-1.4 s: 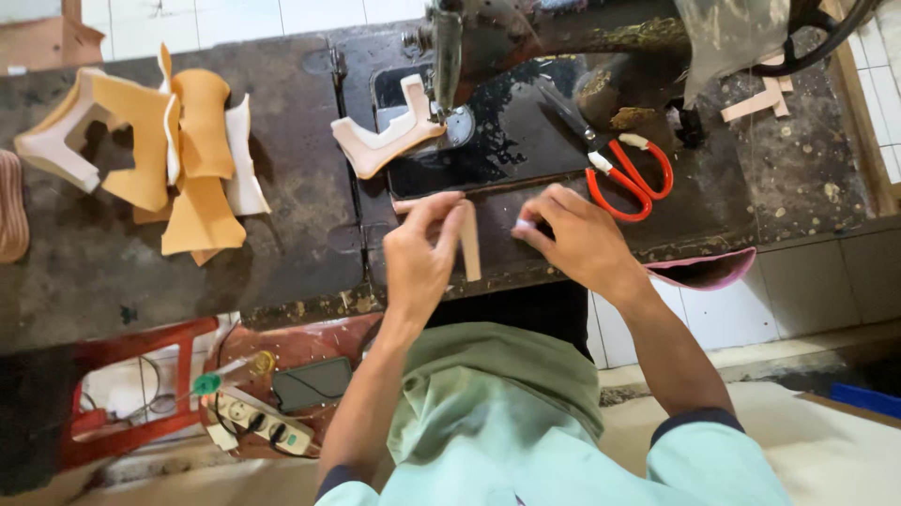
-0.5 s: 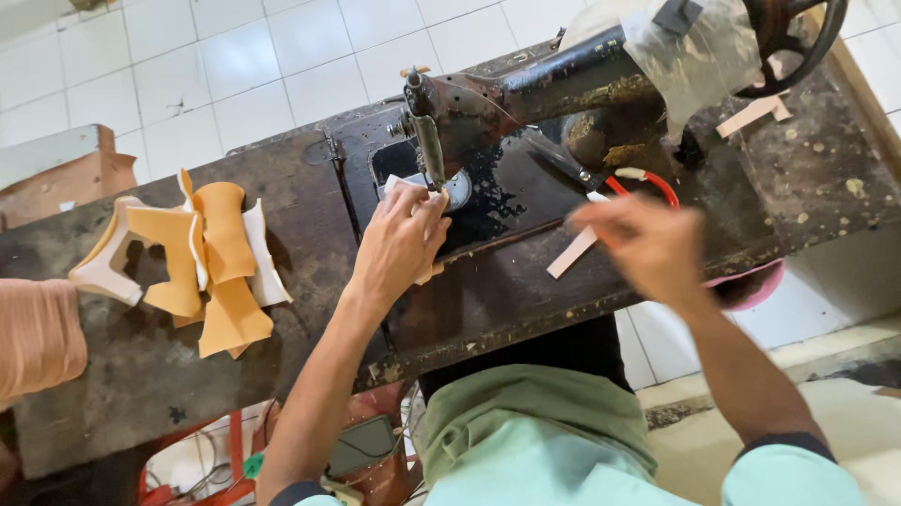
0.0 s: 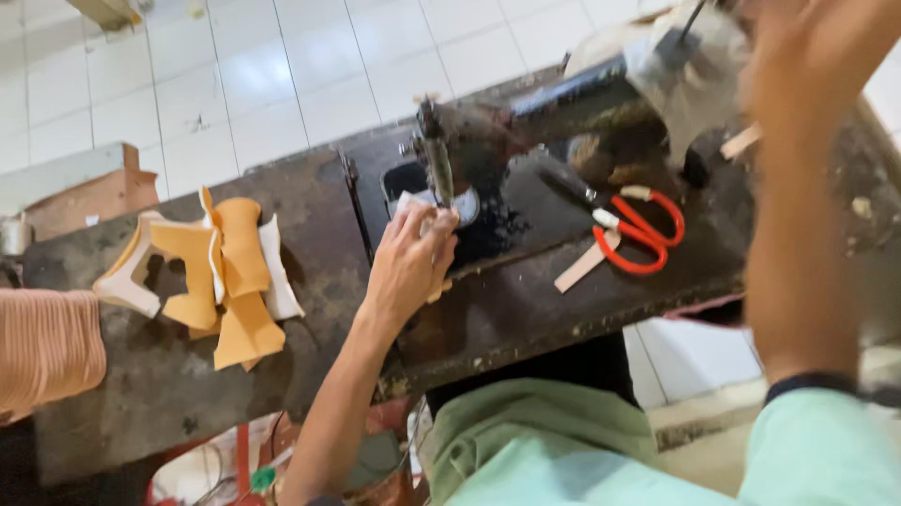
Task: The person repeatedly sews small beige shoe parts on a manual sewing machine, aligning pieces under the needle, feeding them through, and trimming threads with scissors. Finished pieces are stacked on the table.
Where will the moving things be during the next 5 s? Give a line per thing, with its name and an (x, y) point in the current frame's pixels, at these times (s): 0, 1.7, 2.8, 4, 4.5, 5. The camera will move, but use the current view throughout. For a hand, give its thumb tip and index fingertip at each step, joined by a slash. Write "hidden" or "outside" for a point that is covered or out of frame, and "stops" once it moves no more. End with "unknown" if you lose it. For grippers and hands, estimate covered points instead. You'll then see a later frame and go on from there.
beige shoe upper piece: (414, 209) (417, 206) (414, 196) (482, 226) (466, 210) (465, 199)
left hand: (452, 240)/(454, 217) (446, 244)/(452, 212) (436, 236)/(435, 220) (437, 227)/(416, 205) (461, 246)/(428, 215) (426, 213)/(419, 181)
right hand: (746, 31)/(749, 19) (788, 25)/(805, 3) (488, 172)/(482, 170) (470, 177)/(461, 173) (470, 177)/(458, 171) (468, 173)/(454, 163)

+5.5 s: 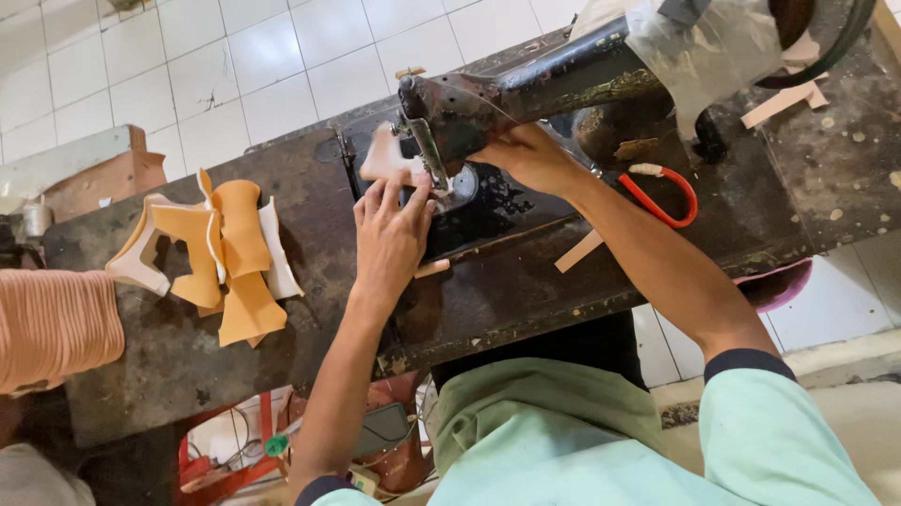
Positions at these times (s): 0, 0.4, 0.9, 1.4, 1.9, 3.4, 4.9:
beige shoe upper piece: (390, 159) (412, 182) (440, 213) (482, 203) (485, 200) (415, 257) (389, 207)
narrow beige strap: (581, 249) (581, 249) (581, 249) (581, 249) (581, 249) (581, 249) (519, 169)
small round white patch: hidden hidden hidden hidden hidden (370, 251) (375, 196)
black sewing machine handwheel: (809, 22) (809, 22) (809, 22) (809, 22) (809, 22) (809, 16) (811, 2)
left hand: (431, 207)/(425, 179) (451, 228)/(431, 199) (503, 231)/(466, 204) (442, 199)/(420, 207) (442, 200)/(425, 209) (373, 258)/(365, 274) (461, 225)/(441, 198)
right hand: (466, 149)/(457, 145) (468, 147)/(456, 142) (472, 153)/(465, 149) (476, 148)/(465, 144) (468, 141)/(456, 97) outside (507, 178)/(507, 169)

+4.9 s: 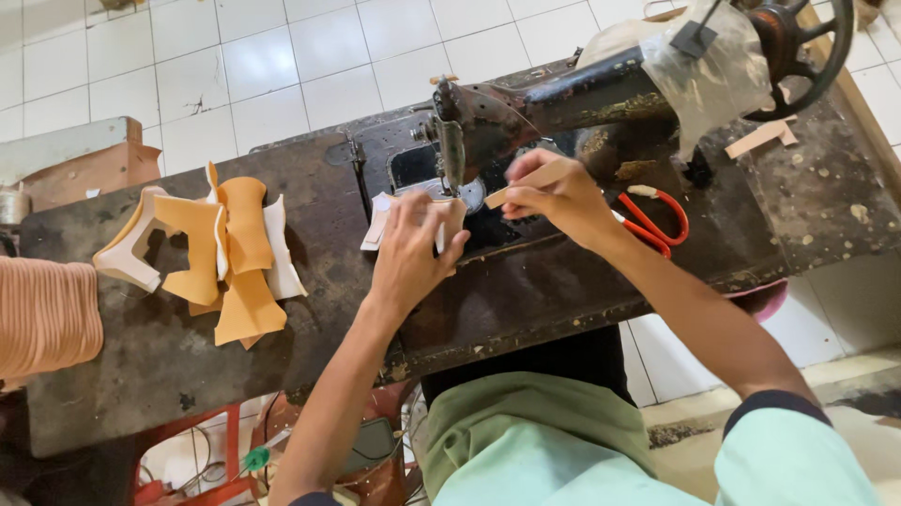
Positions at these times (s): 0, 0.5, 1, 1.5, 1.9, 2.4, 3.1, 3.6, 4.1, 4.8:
beige shoe upper piece: (394, 214) (412, 207) (412, 205) (409, 191) (408, 191) (408, 173) (406, 173) (402, 175) (458, 220) (458, 222)
narrow beige strap: (527, 183) (492, 179) (490, 180) (486, 185) (486, 182) (488, 192) (471, 190) (470, 190) hidden hidden
small round white patch: (381, 202) (383, 198) (383, 196) (385, 176) (383, 176) (395, 155) (391, 155) (385, 160) hidden hidden
left hand: (464, 235)/(446, 208) (464, 240)/(453, 225) (458, 239)/(454, 213) (448, 254)/(453, 203) (447, 237)/(452, 198) (438, 223)/(443, 207) (439, 220)/(436, 209) (441, 219)/(440, 208) (448, 221)/(439, 211) (438, 239)/(444, 215)
right hand: (511, 192)/(510, 184) (477, 192)/(481, 200) (473, 193)/(476, 192) unknown

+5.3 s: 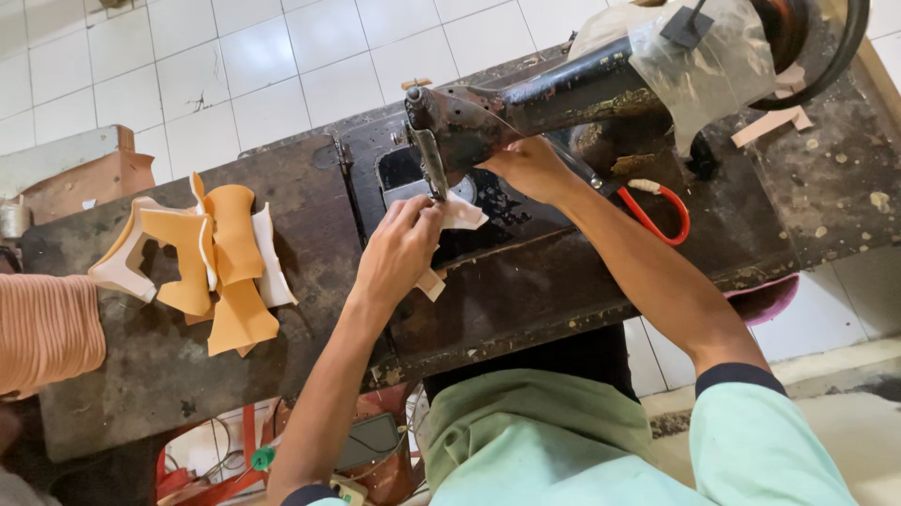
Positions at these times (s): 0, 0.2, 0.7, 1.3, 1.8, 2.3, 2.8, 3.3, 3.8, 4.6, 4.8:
beige shoe upper piece: (450, 215) (451, 213) (449, 213) (486, 217) (483, 220) (482, 212) (469, 176) (418, 176) (412, 167) (413, 150) (463, 79)
narrow beige strap: hidden hidden hidden (442, 206) (440, 204) (442, 201) (441, 239) (450, 236) (449, 228) (443, 212) (441, 206)
left hand: (434, 226)/(433, 210) (436, 220)/(433, 208) (438, 219)/(434, 209) (429, 209)/(423, 197) (425, 207)/(420, 194) (425, 202)/(423, 193) (436, 210)/(421, 181) (445, 223)/(424, 184) (448, 228)/(425, 184) (442, 223)/(423, 183) (439, 219)/(422, 183)
right hand: (476, 160)/(481, 171) (474, 157)/(481, 168) (471, 160)/(478, 165) (473, 156)/(471, 154) (475, 157)/(471, 162) (475, 157)/(471, 154) (476, 153)/(468, 113) (469, 211)/(467, 202) (474, 215)/(459, 204) stops

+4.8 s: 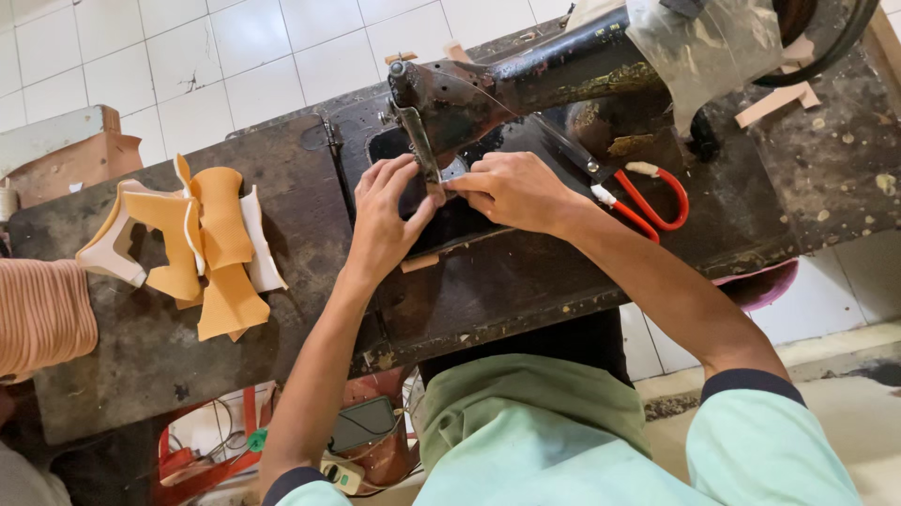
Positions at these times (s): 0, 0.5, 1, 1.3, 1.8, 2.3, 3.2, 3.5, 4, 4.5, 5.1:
beige shoe upper piece: (456, 55) (462, 52) (405, 76) (372, 121) (333, 191) (357, 278) (439, 247) (442, 225) (441, 212) (430, 202) (394, 166)
narrow beige strap: (435, 188) (432, 183) (415, 161) (404, 147) (401, 194) (428, 197) (437, 201) (436, 196) hidden hidden hidden
small round white patch: hidden hidden hidden hidden (310, 168) (342, 272) hidden hidden hidden hidden (357, 147)
left hand: (432, 202)/(415, 165) (433, 191)/(423, 165) (428, 187)/(421, 164) (428, 188)/(421, 166) (431, 211)/(415, 187) (447, 221)/(433, 194) (440, 214)/(417, 179) (436, 202)/(406, 175) (429, 189)/(404, 165) (450, 211)/(416, 185) (422, 191)/(408, 160)
right hand: (468, 195)/(451, 186) (461, 138)/(453, 131) (460, 146)/(451, 144) (464, 148)/(457, 150) (468, 154)/(464, 158) (470, 158)/(502, 167) (469, 199)/(451, 188) (468, 199)/(450, 187) (472, 197)/(449, 184) (473, 198)/(452, 185) (782, 36)/(777, 26)

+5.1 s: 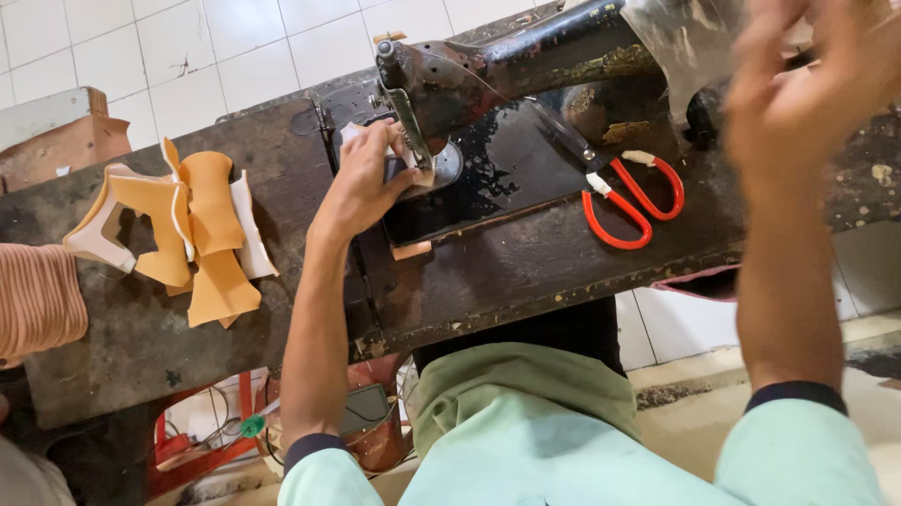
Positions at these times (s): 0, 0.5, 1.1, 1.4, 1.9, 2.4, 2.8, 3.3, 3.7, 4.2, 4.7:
small round white patch: (349, 132) (345, 141) (339, 152) stops
orange-backed beige shoe upper piece: (160, 219) (160, 219) (70, 214) (367, 231) (495, 220) (482, 235) (497, 277) (487, 307) (488, 296) (492, 254) (474, 216)
left hand: (416, 178)/(402, 146) (403, 183)/(377, 140) (42, 227)/(58, 229) (284, 234)/(304, 235) (481, 263)/(457, 238) (472, 268)/(462, 249) (470, 259)/(466, 236) (470, 265)/(468, 260) (473, 270)/(468, 250) (463, 266)/(465, 254) (428, 234)/(420, 217)
right hand: (781, 20)/(777, 10) outside (485, 253)/(480, 226) (451, 263)/(428, 229) (486, 239)/(485, 235) (496, 242)/(496, 220) (496, 265)/(492, 246) (497, 273)/(486, 278) (496, 272)/(493, 253) (510, 255)/(508, 246) (454, 199)/(478, 176)

